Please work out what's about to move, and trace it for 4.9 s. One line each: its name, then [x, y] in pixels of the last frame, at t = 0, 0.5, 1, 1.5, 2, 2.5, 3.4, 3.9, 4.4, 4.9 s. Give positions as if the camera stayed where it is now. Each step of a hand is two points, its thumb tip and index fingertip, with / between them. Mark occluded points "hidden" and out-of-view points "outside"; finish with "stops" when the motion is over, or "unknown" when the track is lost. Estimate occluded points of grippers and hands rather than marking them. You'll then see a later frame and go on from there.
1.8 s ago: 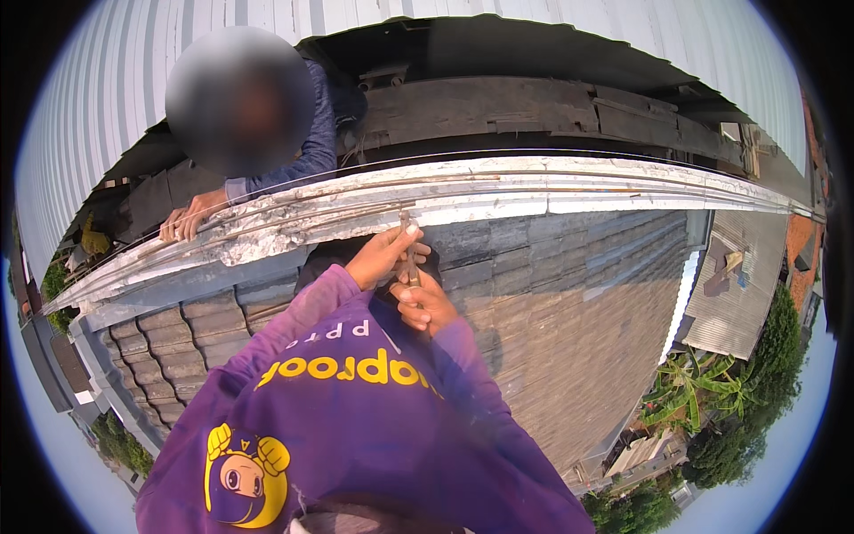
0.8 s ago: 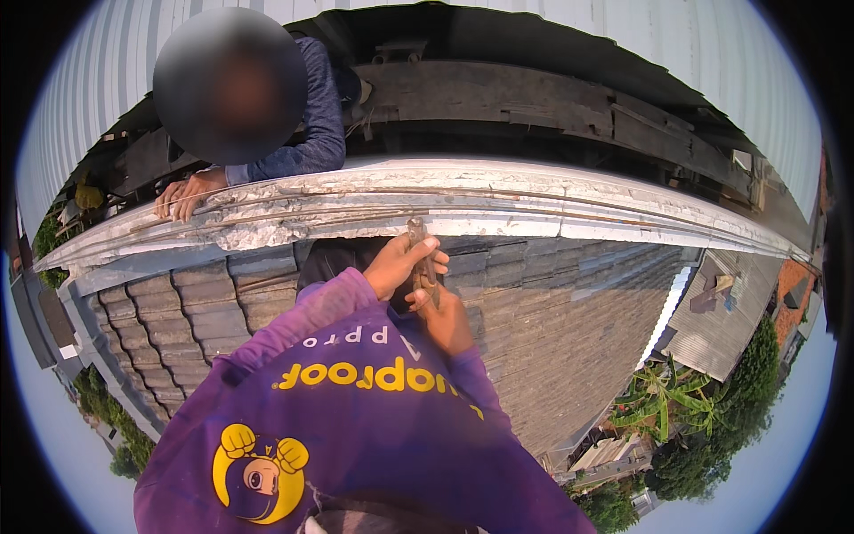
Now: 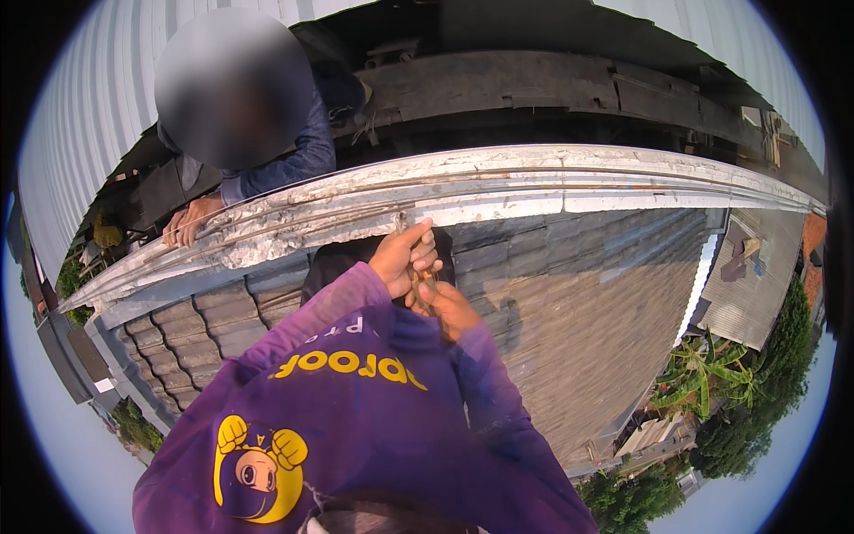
metal pincers with orange-banded handles: [414, 264] [430, 272] [438, 275] [437, 272] [425, 263] [422, 262] [427, 262] [430, 255] [425, 257] [414, 262]
left hand: [427, 220]/[425, 241] [434, 218]/[427, 239] [442, 217]/[431, 236] [441, 215]/[435, 234] [438, 225]/[430, 244] [440, 241]/[441, 249] [439, 225]/[438, 247] [445, 228]/[447, 247] [442, 231]/[445, 255] [430, 226]/[432, 247]
right hand: [420, 287]/[410, 297] [400, 305]/[413, 307] [429, 321]/[418, 329] [495, 317]/[503, 309] [413, 294]/[414, 298] [416, 287]/[427, 288] [426, 293]/[434, 283] [423, 300]/[445, 285] [408, 303]/[417, 296] [402, 309]/[409, 306]

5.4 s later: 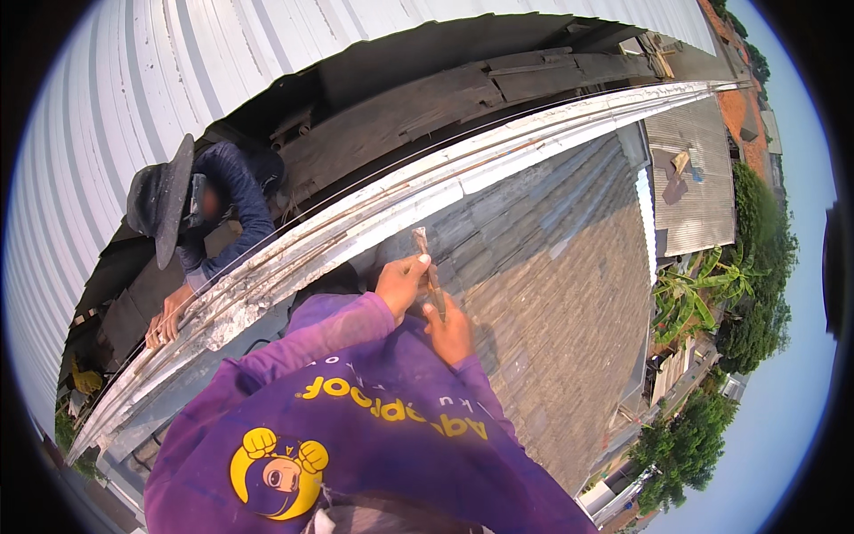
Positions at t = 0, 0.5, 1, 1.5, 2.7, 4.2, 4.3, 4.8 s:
metal pincers with orange-banded handles: [431, 275] [505, 239] [385, 245] [388, 223] hidden [395, 219] stops
left hand: [425, 255]/[434, 268] [396, 236]/[415, 239] [389, 252]/[414, 259] [363, 242]/[390, 249] [534, 186]/[527, 168] [531, 152]/[528, 144] [529, 151]/[524, 147] [525, 150]/[517, 148]
right hand: [427, 305]/[433, 295] [489, 251]/[483, 244] [423, 251]/[408, 232] [412, 224]/[408, 216] [564, 223]/[562, 213] [553, 136]/[546, 133] [550, 136]/[543, 133] [540, 152]/[536, 149]

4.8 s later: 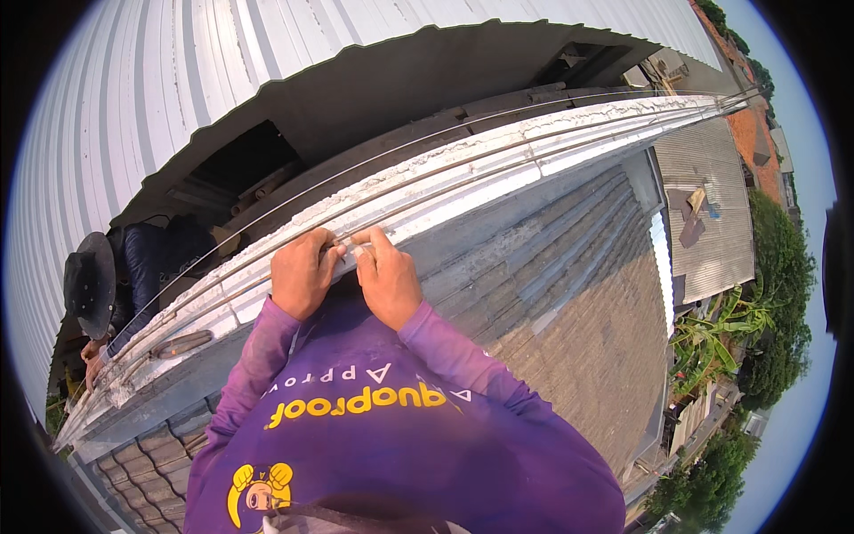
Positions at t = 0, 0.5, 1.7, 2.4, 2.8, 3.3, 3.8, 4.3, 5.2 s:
thin tie wire: hidden hidden [356, 250] [357, 255] [356, 256] [356, 256] [344, 248] [347, 296] [350, 266]
left hand: [342, 247]/[333, 244] [340, 241]/[329, 246] [350, 252]/[346, 237] [349, 246]/[343, 235] [353, 249]/[347, 237] [350, 258]/[337, 241] [332, 260]/[332, 247] [340, 260]/[344, 274] [331, 261]/[335, 277]
right hand: [362, 249]/[362, 243] [342, 265]/[351, 257] [383, 251]/[378, 246] [361, 274]/[364, 270] [373, 257]/[372, 244] [369, 254]/[370, 248] [373, 244]/[374, 241] [373, 245]/[376, 245] [375, 252]/[361, 267]

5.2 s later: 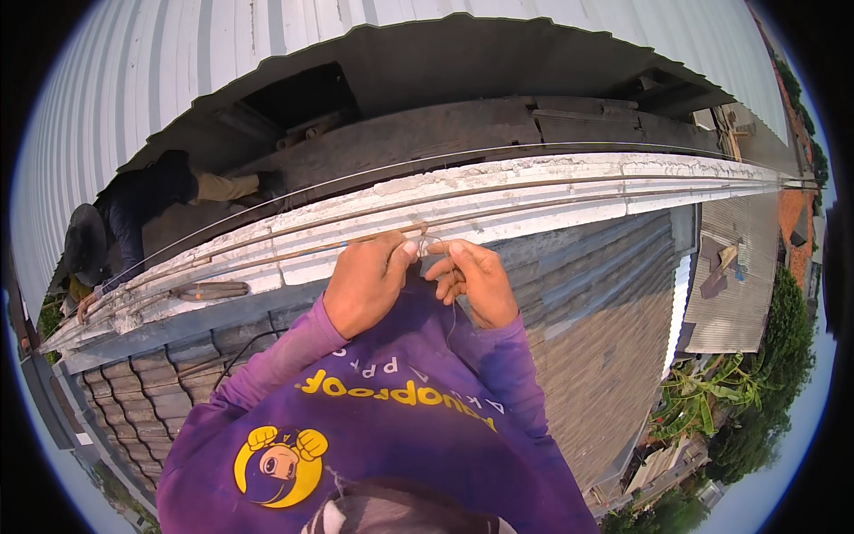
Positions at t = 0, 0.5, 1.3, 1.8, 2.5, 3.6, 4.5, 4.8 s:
metal pincers with orange-banded handles: [209, 290] [209, 290] [209, 290] [217, 284] [217, 304] [521, 252] [485, 289] [464, 275]
thin tie wire: [426, 251] [425, 238] [445, 240] [439, 236] [439, 236] hidden [430, 235] hidden
left hand: [410, 243]/[406, 258] [430, 249]/[424, 262] [379, 243]/[355, 218] [226, 279]/[195, 293] [230, 302]/[210, 298] [407, 256]/[422, 233] [445, 250]/[437, 256] [440, 254]/[434, 259]
right hand: [455, 243]/[432, 253] [445, 267]/[432, 253] [464, 270]/[453, 251] [481, 238]/[476, 221] [455, 228]/[445, 209] [475, 297]/[479, 271] [485, 316]/[489, 296] [472, 309]/[475, 278]

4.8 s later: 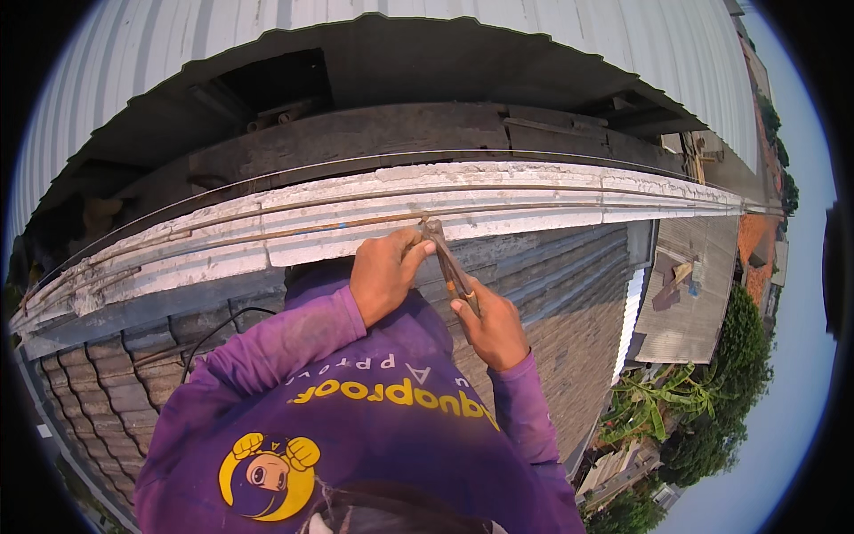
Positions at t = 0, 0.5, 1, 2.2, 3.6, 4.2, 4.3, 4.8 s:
left hand: [430, 246]/[421, 252] [425, 249]/[422, 254] [453, 269]/[457, 280] [467, 255]/[476, 283] [464, 252]/[489, 271] stops
right hand: [457, 302]/[460, 272] [448, 300]/[454, 269] [432, 299]/[429, 303] [446, 318]/[432, 334] [461, 324]/[469, 294] [445, 311]/[439, 303] [442, 312]/[435, 304] [447, 310]/[452, 287]

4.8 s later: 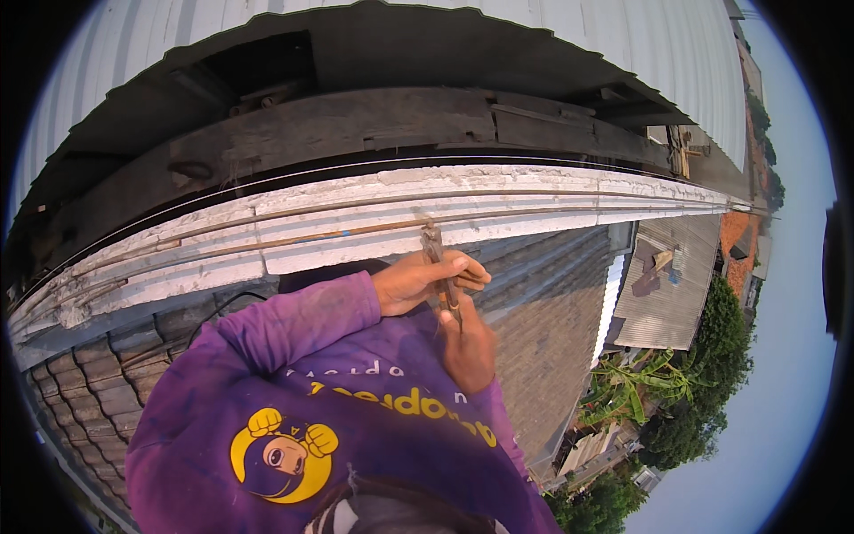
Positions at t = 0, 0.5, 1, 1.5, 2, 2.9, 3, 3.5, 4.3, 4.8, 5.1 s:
metal pincers with orange-banded handles: [443, 278] [445, 284] [453, 280] [442, 285] [431, 302] [487, 247] [481, 234] [499, 233] [343, 247] [348, 254] [350, 249]
left hand: [465, 258]/[484, 276] [468, 243]/[479, 276] [469, 239]/[464, 260] [451, 241]/[451, 273] [436, 265]/[442, 274] [489, 261]/[488, 253] [488, 258]/[483, 256] [450, 231]/[447, 243] [90, 363]/[80, 347] [128, 299]/[135, 284] [183, 261]/[185, 259]
right hand: [447, 312]/[451, 288] [451, 308]/[433, 313] [449, 314]/[465, 300] [442, 314]/[449, 303] [441, 306]/[421, 326] [473, 285]/[496, 264] [470, 281]/[492, 257] [518, 238]/[495, 208] [388, 252]/[377, 235] [384, 263]/[369, 237] [390, 256]/[372, 242]

